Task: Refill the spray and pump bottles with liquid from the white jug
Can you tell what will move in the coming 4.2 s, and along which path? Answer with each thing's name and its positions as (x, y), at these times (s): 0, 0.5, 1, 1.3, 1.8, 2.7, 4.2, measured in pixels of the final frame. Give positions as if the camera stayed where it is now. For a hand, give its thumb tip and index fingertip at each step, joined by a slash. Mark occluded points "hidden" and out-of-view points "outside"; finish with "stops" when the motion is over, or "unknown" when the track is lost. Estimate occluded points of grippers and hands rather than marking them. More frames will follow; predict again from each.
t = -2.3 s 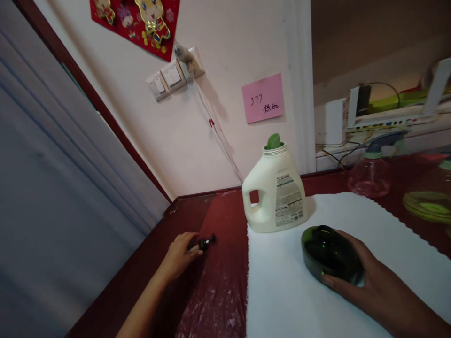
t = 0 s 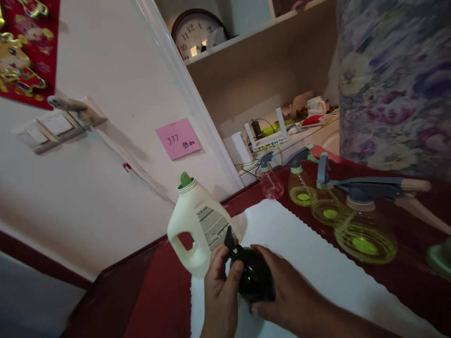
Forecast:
black pump head with dip tube: (234, 248) (234, 248) (235, 248) (238, 247) (235, 251) (237, 251) (242, 257)
dark green round bottle: (255, 278) (255, 277) (258, 276) (251, 286) (252, 288) (252, 286) (250, 281)
left hand: (238, 256)/(235, 246) (239, 259)/(239, 246) (240, 261)/(238, 246) (248, 265)/(242, 248) (249, 270)/(242, 247) (252, 270)/(240, 245) (265, 277)/(242, 253)

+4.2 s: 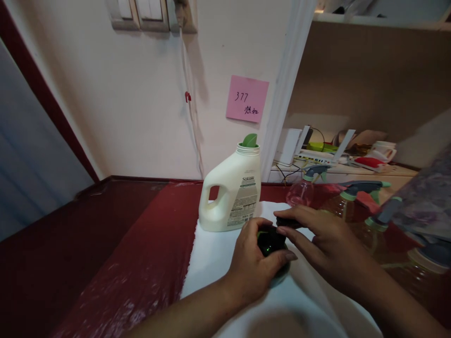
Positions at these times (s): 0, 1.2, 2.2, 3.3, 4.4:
left hand: (292, 258)/(273, 228) (291, 257)/(273, 226) (288, 247)/(281, 227) (291, 249)/(279, 228) (293, 248)/(273, 223)

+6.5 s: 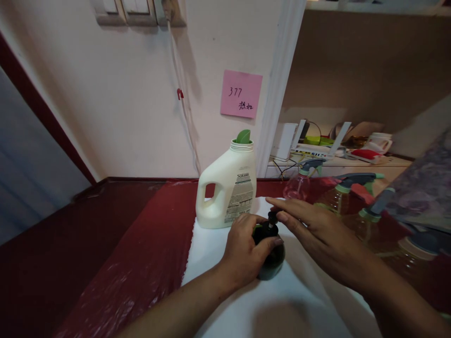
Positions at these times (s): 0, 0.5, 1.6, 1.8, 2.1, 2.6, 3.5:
black pump head with dip tube: (271, 224) (270, 225) (269, 224) (269, 224) (271, 223) (270, 224) (266, 216)
left hand: (278, 238)/(269, 226) (283, 242)/(266, 220) (275, 236)/(272, 223) (276, 235)/(272, 226) (279, 233)/(272, 219) (273, 232)/(270, 223) (252, 211)/(253, 207)
right hand: (279, 213)/(263, 201) (277, 217)/(261, 221) (278, 215)/(264, 221) (278, 214)/(263, 217) (280, 219)/(264, 220) (280, 217)/(268, 223) (280, 255)/(282, 207)

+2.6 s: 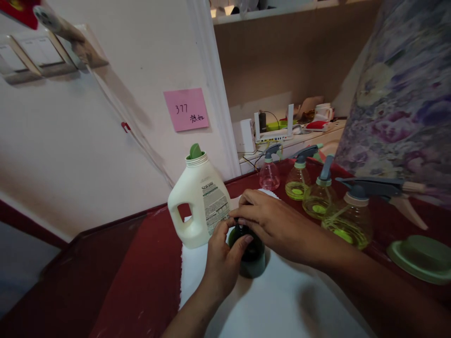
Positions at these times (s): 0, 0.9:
left hand: (246, 233)/(243, 225) (221, 222)/(228, 214)
right hand: (244, 219)/(236, 228) (256, 254)/(250, 206)

